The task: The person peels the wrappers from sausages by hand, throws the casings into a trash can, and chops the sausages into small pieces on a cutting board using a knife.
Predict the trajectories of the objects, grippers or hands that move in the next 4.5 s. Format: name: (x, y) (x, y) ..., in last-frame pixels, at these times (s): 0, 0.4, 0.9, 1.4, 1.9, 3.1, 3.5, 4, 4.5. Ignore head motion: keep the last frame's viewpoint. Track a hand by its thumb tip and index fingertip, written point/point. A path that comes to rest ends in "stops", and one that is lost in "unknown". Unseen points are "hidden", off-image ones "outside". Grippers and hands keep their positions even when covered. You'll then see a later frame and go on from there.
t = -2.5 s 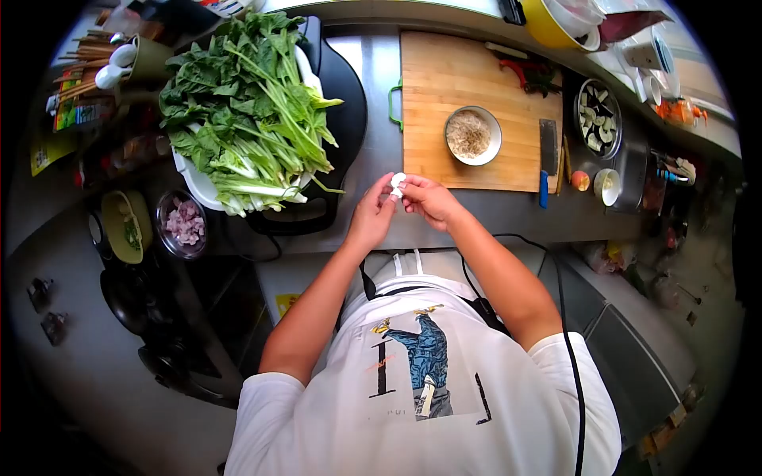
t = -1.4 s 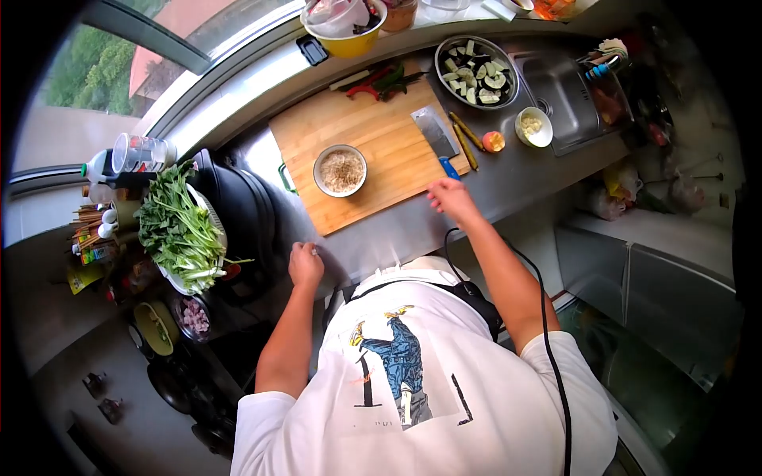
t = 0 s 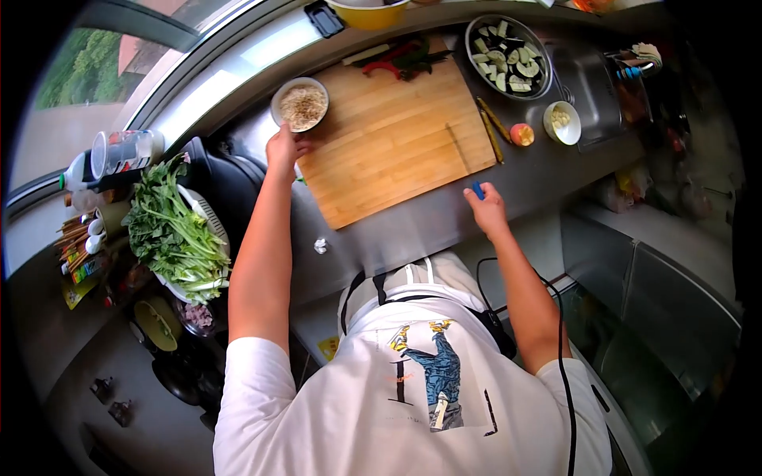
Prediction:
cleaver with blue handle: (463, 158) (515, 138) (561, 149) (481, 141) (430, 147) (443, 164) (448, 160) (432, 152) (451, 125)
slim sausage stick: (491, 137) (491, 137) (491, 132) (398, 157) (394, 163) (402, 178) (403, 177) stops
left hand: (284, 121)/(300, 130) (465, 170)/(459, 168) (500, 132)/(488, 137) (406, 159)/(393, 162) (399, 157)/(394, 153) (412, 165)/(414, 156) (415, 162)/(414, 157) (416, 160)/(415, 158) (412, 169)/(405, 162)
right hand: (466, 189)/(476, 193) (510, 171)/(516, 181) (556, 174)/(559, 182) (499, 170)/(496, 167) (452, 163)/(449, 164) (467, 187)/(464, 176) (471, 179)/(467, 174) (451, 170)/(447, 163) (470, 153)/(466, 136)

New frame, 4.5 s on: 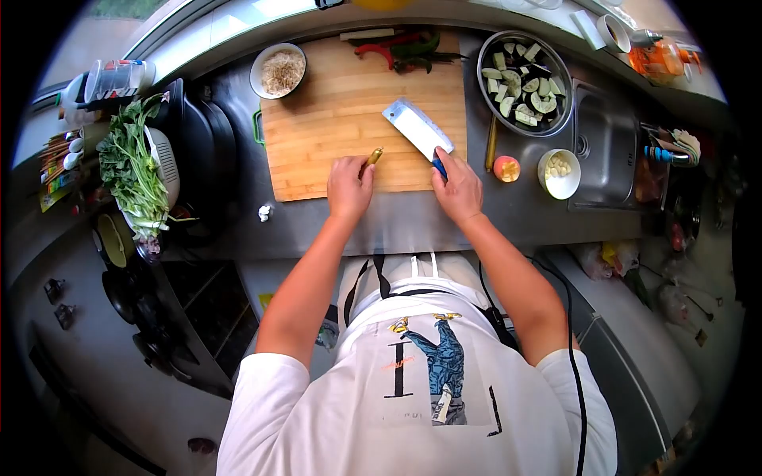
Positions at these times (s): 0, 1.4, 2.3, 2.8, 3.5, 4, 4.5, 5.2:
slim sausage stick: (363, 168) (350, 166) (356, 141) (403, 165) (403, 173) (399, 175) (408, 175) (409, 167)
left hand: (370, 166)/(366, 157) (342, 141)/(356, 143) (329, 126)/(348, 114) (368, 141)/(372, 132) (369, 154)/(375, 157) (370, 157)/(371, 162) (379, 156)/(388, 161) (389, 147)/(391, 155)
right hand: (436, 169)/(439, 150) (371, 238)/(373, 233) (372, 179)/(372, 172) (404, 182)/(405, 167) (407, 188)/(412, 171) (402, 188)/(409, 173) (421, 167)/(400, 162) (411, 164)/(398, 163)

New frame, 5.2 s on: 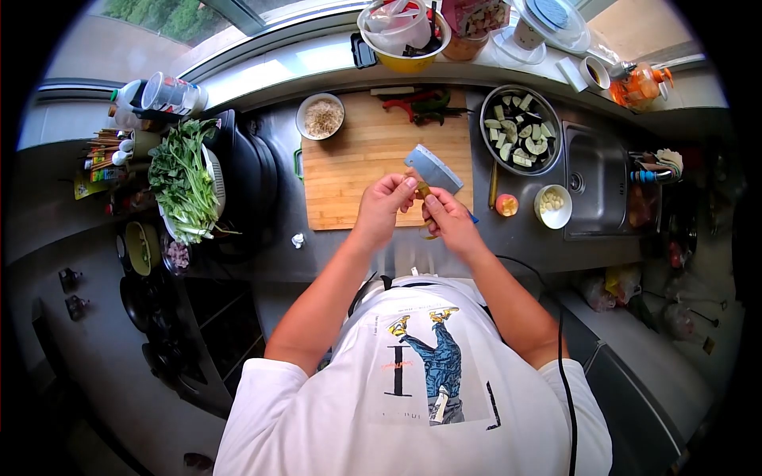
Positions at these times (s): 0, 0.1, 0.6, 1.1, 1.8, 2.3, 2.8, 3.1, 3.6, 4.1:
slim sausage stick: (426, 198) (425, 198) (417, 189) (423, 201) (414, 191) (412, 191) (417, 183) (413, 165) (420, 169) (413, 162)
left hand: (412, 181)/(413, 188) (410, 179)/(411, 189) (400, 188)/(391, 181) (399, 186)/(403, 179) (405, 195)/(396, 199) (410, 196)/(409, 207) (411, 176)/(417, 188) (404, 156)/(411, 170) (420, 160)/(428, 173) (411, 150)/(417, 160)
right hand: (428, 196)/(418, 196) (428, 192)/(417, 194) (426, 180)/(418, 190) (426, 191)/(418, 203) (418, 194)/(418, 183) (419, 190)/(416, 180) (452, 149)/(441, 148) (461, 152)/(460, 151) (429, 163)/(420, 173) (422, 186)/(424, 201)

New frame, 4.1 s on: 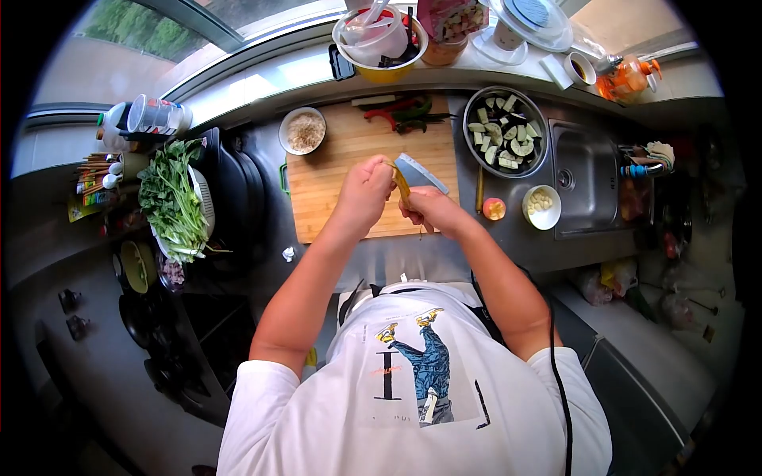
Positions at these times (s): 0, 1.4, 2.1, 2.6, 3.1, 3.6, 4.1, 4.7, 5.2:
cleaver with blue handle: (421, 175) (421, 175) (421, 175) (408, 179) (427, 187) (422, 198) (412, 195) (403, 181) (428, 177)
slim sausage stick: (393, 176) (368, 181) stops
slim sausage stick: (480, 189) hidden (424, 175) (384, 207) (395, 201) (390, 199) (386, 199) (389, 198) (397, 216)
golden sausage wrapper: (402, 189) (274, 217) (311, 206) stops
left hand: (389, 166)/(396, 176) (269, 238)/(266, 233) (302, 230)/(299, 214) (390, 212)/(387, 214) (397, 210)/(390, 204) (397, 197)/(400, 189) (395, 200)/(403, 187) (396, 203)/(403, 187) (396, 202)/(402, 201)
right hand: (405, 199)/(407, 213) (470, 181)/(475, 177) (430, 193)/(432, 183) (415, 208)/(424, 198) (441, 209)/(444, 202) (438, 216)/(438, 208) (430, 225)/(432, 215) (421, 212)/(421, 201) (440, 207)/(444, 191)

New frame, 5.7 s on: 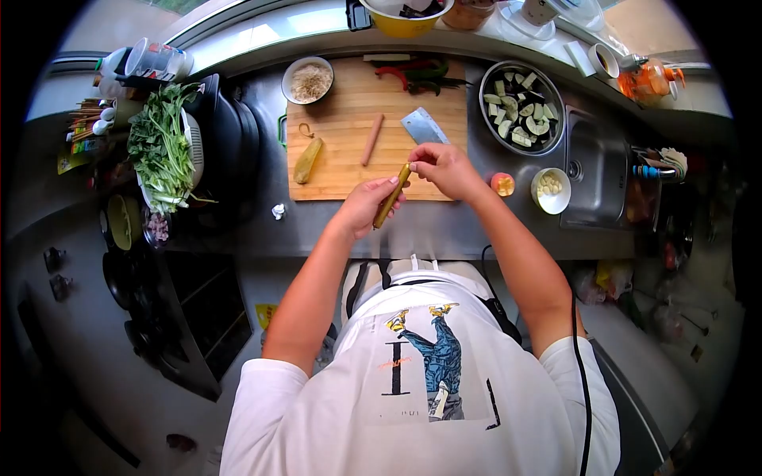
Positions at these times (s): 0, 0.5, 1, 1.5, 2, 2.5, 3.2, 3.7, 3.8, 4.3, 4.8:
slim sausage stick: (392, 196) (384, 182) (328, 123) (329, 148) (312, 173) (343, 177) (391, 220) (392, 218) (391, 218) (405, 232) (405, 221)
thin golden wrapper strip: hidden hidden hidden (377, 198) hidden hidden (332, 175) stops
left hand: (394, 179)/(405, 183) (381, 162)/(394, 166) (309, 106)/(327, 103) (317, 133)/(333, 129) (302, 167)/(309, 159) (330, 174)/(336, 165) (373, 221)/(376, 216) (374, 218)/(376, 215) (375, 219)/(376, 215) (390, 235)/(394, 233) (386, 228)/(386, 223)
right hand: (411, 167)/(411, 162) (392, 207)/(397, 201) (405, 233)/(405, 230) (385, 196)/(386, 195) (321, 172)/(319, 161) (357, 180)/(353, 180) (404, 222)/(404, 217) (408, 221)/(407, 217) (407, 221)/(407, 215) (418, 244)/(410, 228) (415, 230)/(414, 218)

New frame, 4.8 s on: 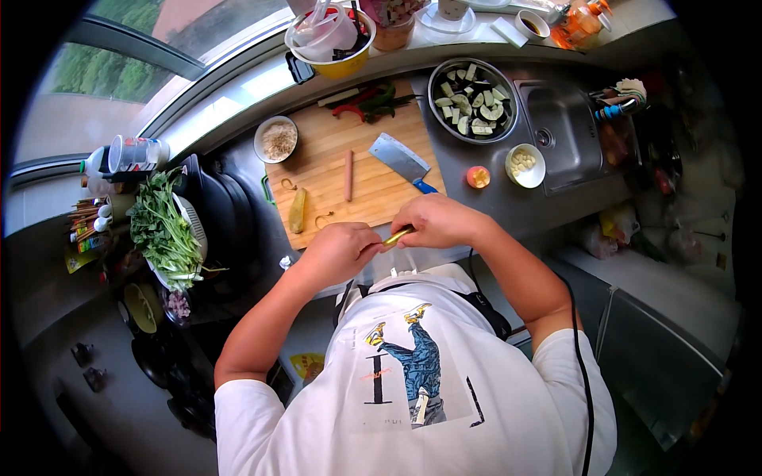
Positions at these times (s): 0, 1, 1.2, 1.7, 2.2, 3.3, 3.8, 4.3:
slim sausage stick: (393, 239) (379, 208) (382, 209) (384, 206) (379, 194) (357, 187) (354, 197) (354, 170)
left hand: (378, 250)/(377, 246) (367, 210)/(369, 197) (370, 207)/(367, 197) (364, 205)/(358, 215) (351, 193)/(355, 196) (334, 181)/(332, 174) (365, 218)/(365, 210) (361, 199)/(341, 183)
right hand: (404, 244)/(400, 235) (389, 213)/(382, 218) (383, 203)/(375, 220) (391, 217)/(376, 220) (383, 203)/(371, 185) (360, 195)/(350, 190) (366, 180)/(350, 192) (362, 162)/(347, 168)

